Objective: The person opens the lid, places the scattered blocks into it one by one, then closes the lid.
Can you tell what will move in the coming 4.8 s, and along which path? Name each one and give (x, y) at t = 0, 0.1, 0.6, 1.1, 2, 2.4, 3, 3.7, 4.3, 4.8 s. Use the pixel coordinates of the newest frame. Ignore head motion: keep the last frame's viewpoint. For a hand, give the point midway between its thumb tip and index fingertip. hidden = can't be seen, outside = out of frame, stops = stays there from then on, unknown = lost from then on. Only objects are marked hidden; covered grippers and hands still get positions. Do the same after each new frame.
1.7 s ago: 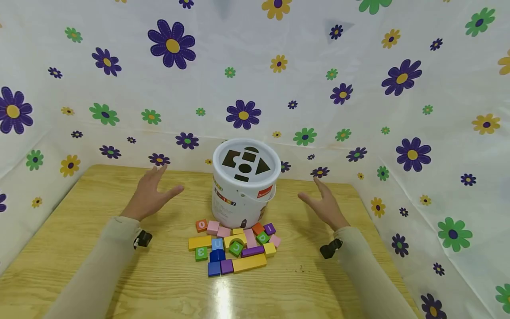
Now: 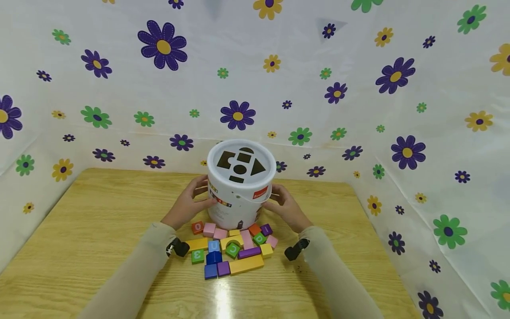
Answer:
white toy bucket: (237, 199) (237, 200) (233, 190) (206, 185) (148, 201) (148, 204) stops
white shape-sorter lid: (241, 164) (242, 164) (237, 154) (209, 145) (142, 159) (141, 164) (146, 168) stops
left hand: (217, 186) (217, 185) (210, 178) (182, 172) (123, 189) (124, 193) (129, 195) (130, 194) (131, 190) (135, 191)
right hand: (265, 193) (265, 192) (261, 185) (239, 179) (186, 194) (185, 199) (188, 201) (205, 189) (186, 181) (181, 184)

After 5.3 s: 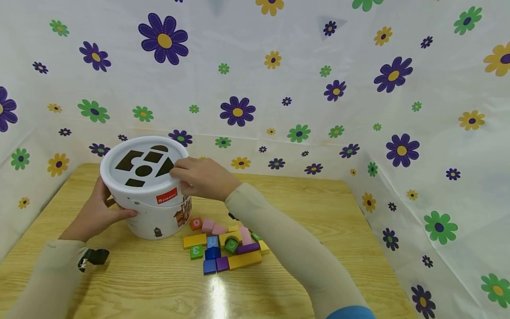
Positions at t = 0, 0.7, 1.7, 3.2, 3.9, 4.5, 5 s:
white shape-sorter lid: (144, 164) (144, 163) (143, 157) (290, 171) (310, 195) (303, 201) (300, 202)
right hand: (181, 181) (181, 178) (175, 176) (293, 195) (306, 213) (300, 219) (298, 223)

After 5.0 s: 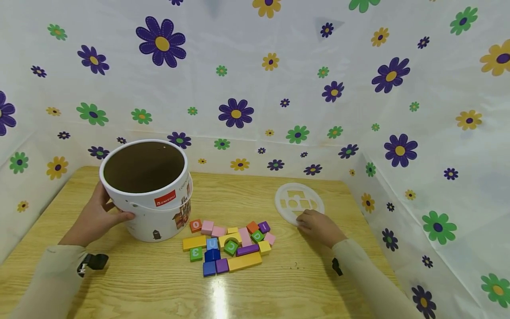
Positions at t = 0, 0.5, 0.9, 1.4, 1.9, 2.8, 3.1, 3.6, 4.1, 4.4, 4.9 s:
pink cube block: (270, 238) (270, 238) (270, 238) (270, 238) (276, 231) (267, 183) (249, 170) (217, 158) (187, 159) (173, 164) (169, 175)
right hand: (297, 223) (288, 221) (276, 233) (272, 238) (278, 231) (271, 185) (253, 172) (222, 161) (196, 162) (183, 166) (177, 168)

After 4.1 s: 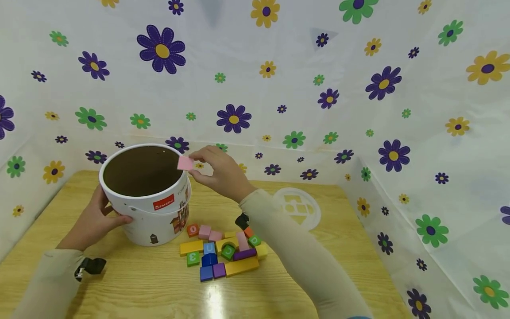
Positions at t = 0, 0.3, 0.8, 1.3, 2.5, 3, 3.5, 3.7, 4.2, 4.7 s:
pink cube block: (186, 163) (172, 168) (167, 179) hidden hidden hidden hidden hidden hidden hidden
purple number cube block: (261, 231) (261, 231) (261, 231) (261, 231) (261, 231) (261, 231) (263, 226) (264, 216) (262, 199) (248, 184)
right hand: (194, 166) (181, 170) (176, 172) (213, 183) (265, 228) (265, 229) (267, 224) (267, 215) (266, 199) (253, 185)

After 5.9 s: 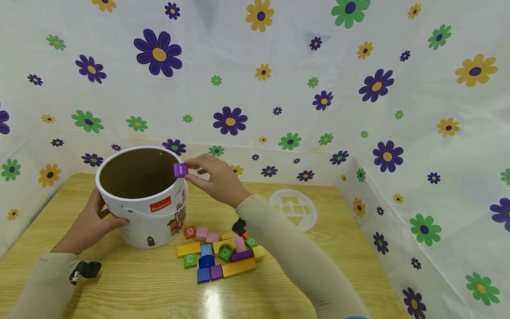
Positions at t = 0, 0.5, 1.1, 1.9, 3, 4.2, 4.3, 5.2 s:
purple number cube block: (181, 170) (164, 175) hidden hidden hidden hidden hidden hidden
yellow cube block: (258, 253) (258, 253) (258, 253) (258, 253) (260, 251) (229, 183) (219, 177) hidden
right hand: (189, 172) (174, 175) (179, 181) (244, 216) (262, 250) (232, 184) (223, 180) (181, 173)

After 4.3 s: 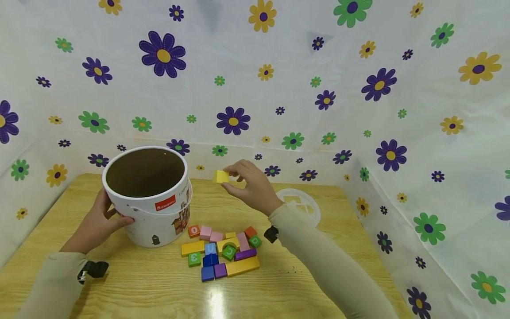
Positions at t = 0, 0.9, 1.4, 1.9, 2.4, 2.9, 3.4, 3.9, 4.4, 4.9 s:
orange cube block: (250, 232) (250, 232) (250, 232) (250, 232) (250, 232) (251, 232) (253, 226) (249, 196) (221, 170) (175, 170)
right hand: (226, 179) (185, 172) (229, 191) (256, 222) (254, 228) (253, 228) (256, 223) (253, 196) (227, 171) (184, 170)

